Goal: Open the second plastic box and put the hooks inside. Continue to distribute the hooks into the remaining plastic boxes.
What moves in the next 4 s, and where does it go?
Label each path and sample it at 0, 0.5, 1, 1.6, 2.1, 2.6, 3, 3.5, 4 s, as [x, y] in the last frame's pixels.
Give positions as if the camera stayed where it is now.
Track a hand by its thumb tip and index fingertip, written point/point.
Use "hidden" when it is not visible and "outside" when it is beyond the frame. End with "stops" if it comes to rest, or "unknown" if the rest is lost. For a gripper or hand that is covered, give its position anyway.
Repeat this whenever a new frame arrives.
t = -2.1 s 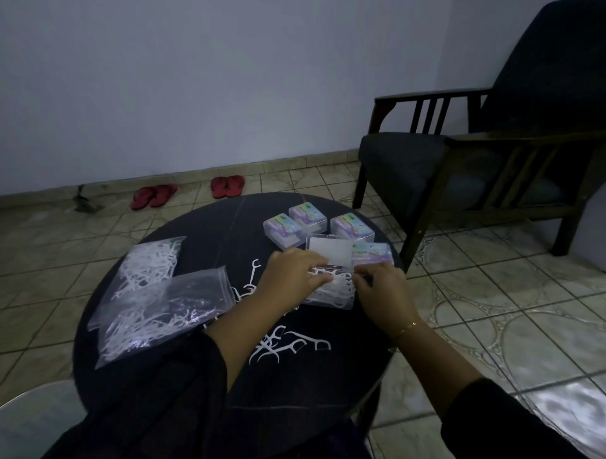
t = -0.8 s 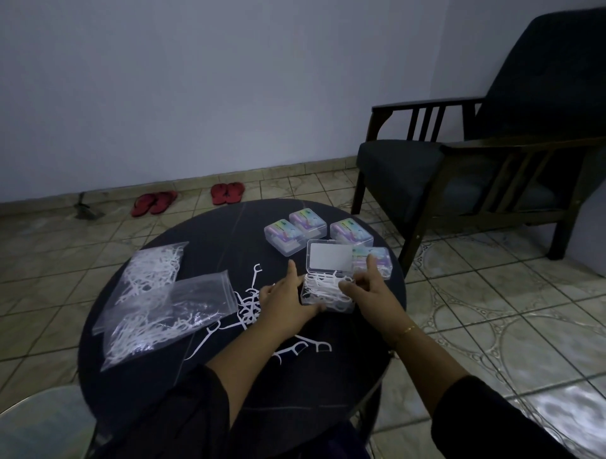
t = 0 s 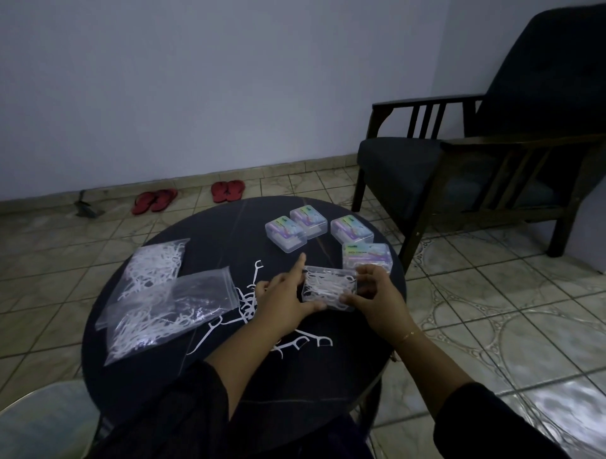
clear plastic box with pastel label: [329, 287] [329, 288] [332, 290] [363, 278] [366, 272] [352, 242] [359, 249] stops
clear plastic box with pastel label: [367, 257] [367, 257] [367, 257] [367, 257] [383, 251] [356, 226] stops
clear plastic box with pastel label: [351, 230] [351, 230] [351, 230] [351, 230] [337, 236] [316, 265] [323, 278] [337, 289] [339, 291]
left hand: [328, 298]/[301, 246] [325, 297]/[319, 260] [326, 296]/[319, 264] [348, 243]/[348, 226] [341, 254]/[348, 233] [316, 283]/[327, 276] [307, 287]/[305, 257] [333, 302]/[305, 262] [334, 310]/[307, 261]
right hand: [339, 297]/[353, 268] [342, 299]/[342, 280] [342, 301]/[342, 286] [358, 274]/[369, 245] [354, 271]/[364, 257] [338, 243]/[344, 227] [325, 289]/[320, 271] [331, 301]/[335, 283] [358, 256]/[366, 248]

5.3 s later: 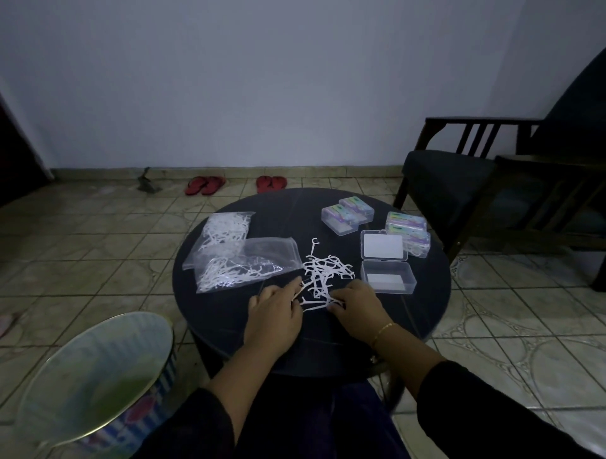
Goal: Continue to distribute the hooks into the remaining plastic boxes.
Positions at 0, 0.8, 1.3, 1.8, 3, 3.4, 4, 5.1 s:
bunch of white floss picks: [325, 274] [325, 274] [325, 274] [325, 274] [325, 274] [348, 267] hidden [334, 266]
left hand: [296, 295]/[298, 268] [303, 295]/[301, 282] [301, 296]/[300, 284] [314, 283]/[316, 272] [321, 291]/[324, 278] [343, 263]/[348, 261] [366, 261]/[365, 245] [335, 283]/[314, 249]
right hand: [326, 301]/[329, 289] [331, 293]/[336, 301] [348, 284]/[352, 295] [408, 261]/[412, 267] [359, 285]/[365, 291] [363, 304]/[363, 307] [393, 276]/[396, 281] [335, 282]/[350, 261]

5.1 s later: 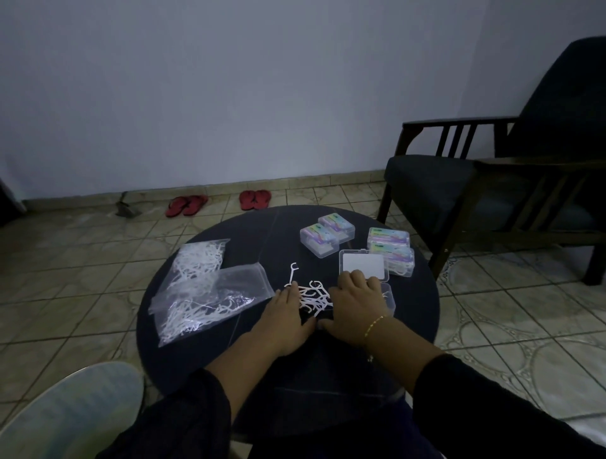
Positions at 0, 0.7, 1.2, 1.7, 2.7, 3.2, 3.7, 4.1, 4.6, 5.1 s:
bunch of white floss picks: [313, 297] [303, 313] [306, 316] [316, 317] [323, 295] [345, 269] [371, 292] [371, 296] [365, 297] [372, 295]
left hand: [316, 316]/[292, 278] [295, 316]/[299, 308] [290, 324]/[288, 328] [299, 311]/[315, 293] [315, 297]/[318, 293] [340, 272]/[343, 266] [363, 289]/[362, 270] [359, 291]/[363, 283] [349, 290]/[352, 280] [337, 302]/[353, 286]
right hand: [315, 317]/[330, 289] [309, 312]/[318, 305] [347, 298]/[349, 284] [365, 290]/[368, 275] [369, 312]/[372, 301] [370, 310]/[374, 296] [374, 308]/[386, 278] [366, 303]/[374, 278] [367, 300]/[368, 282] [360, 312]/[359, 290]

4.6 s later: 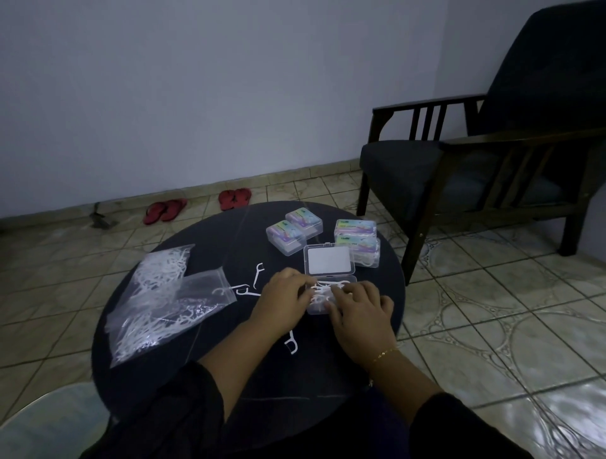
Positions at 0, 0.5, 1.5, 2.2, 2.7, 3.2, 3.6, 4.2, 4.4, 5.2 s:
small bunch of white floss picks: [280, 323] [280, 323] [280, 323] [281, 321] [269, 314] [267, 319] [268, 321] [267, 326] [270, 329] [269, 342]
left hand: [313, 287]/[317, 276] [300, 301]/[318, 283] [279, 335]/[268, 312] [274, 330]/[283, 316] [262, 330]/[268, 313] [259, 329]/[255, 318] [259, 326]/[259, 310] [255, 331]/[258, 309] [255, 332]/[263, 315] [262, 346]/[262, 345]
right hand: [329, 296]/[332, 277] [323, 309]/[324, 286] [282, 312]/[271, 294] [251, 290]/[251, 286] [286, 303]/[283, 303] [275, 306]/[280, 299] [279, 310]/[267, 283] [277, 310]/[283, 306] [281, 328]/[293, 311] [327, 279]/[339, 266]

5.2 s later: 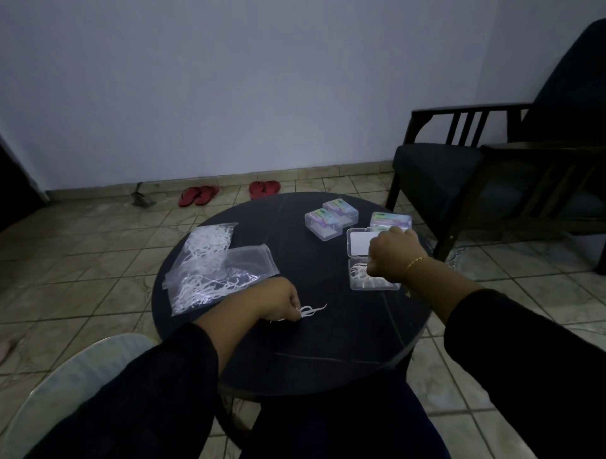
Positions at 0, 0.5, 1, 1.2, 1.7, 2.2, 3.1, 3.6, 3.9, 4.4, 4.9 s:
clear zip bag: [222, 277] [222, 277] [222, 277] [222, 277] [222, 277] [222, 277] [247, 275] [273, 254] [270, 260] [252, 245] [241, 249]
small bunch of white floss picks: [308, 311] [314, 304] [379, 263] [379, 263] [364, 270] [364, 270] hidden hidden hidden hidden hidden
heap of white floss picks: [206, 289] [206, 289] [206, 289] [206, 289] [206, 289] [206, 289] [228, 285] [269, 264] [295, 292] [302, 282] [306, 288]
left hand: [299, 315]/[300, 314] [303, 314]/[302, 311] [367, 263]/[368, 264] [373, 265]/[371, 262] [320, 254]/[322, 244] [231, 298]/[210, 232] [210, 303]/[228, 232] [222, 250]/[271, 186] [223, 249]/[252, 211] [207, 245]/[225, 207] [191, 259]/[204, 222]
right hand: [364, 261]/[375, 252] [372, 253]/[376, 242] [384, 265]/[399, 250] [383, 264]/[398, 249] [360, 267]/[365, 250] [266, 259]/[280, 241] [298, 262]/[295, 268] [321, 274]/[316, 270] [317, 295]/[315, 276] [311, 286]/[314, 269] [310, 272]/[309, 266]

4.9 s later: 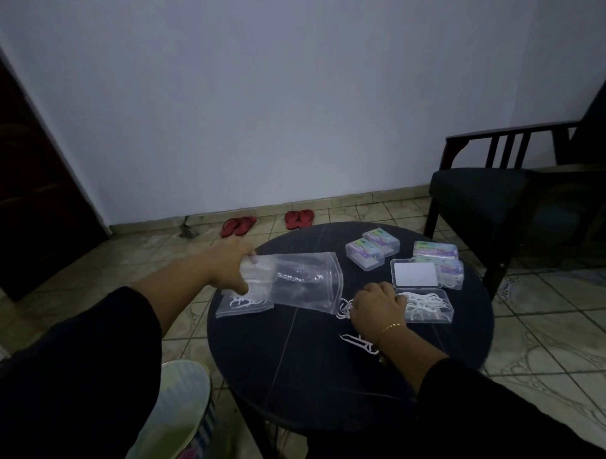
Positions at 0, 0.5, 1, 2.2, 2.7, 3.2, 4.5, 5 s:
clear zip bag: [289, 280] [282, 308] [278, 316] [265, 310] [275, 311] stops
left hand: [245, 290]/[256, 256] [274, 301]/[256, 272] [254, 297]/[259, 293] [314, 297]/[319, 290] [376, 343]/[339, 320] [342, 337]/[322, 299] [364, 327]/[332, 321] [340, 331]/[340, 332]
right hand: [356, 303]/[354, 297] [340, 296]/[333, 274] [290, 322]/[287, 307] [380, 318]/[377, 316] [379, 354]/[393, 317] [387, 337]/[388, 335] [424, 290]/[425, 286] [420, 298]/[419, 291]

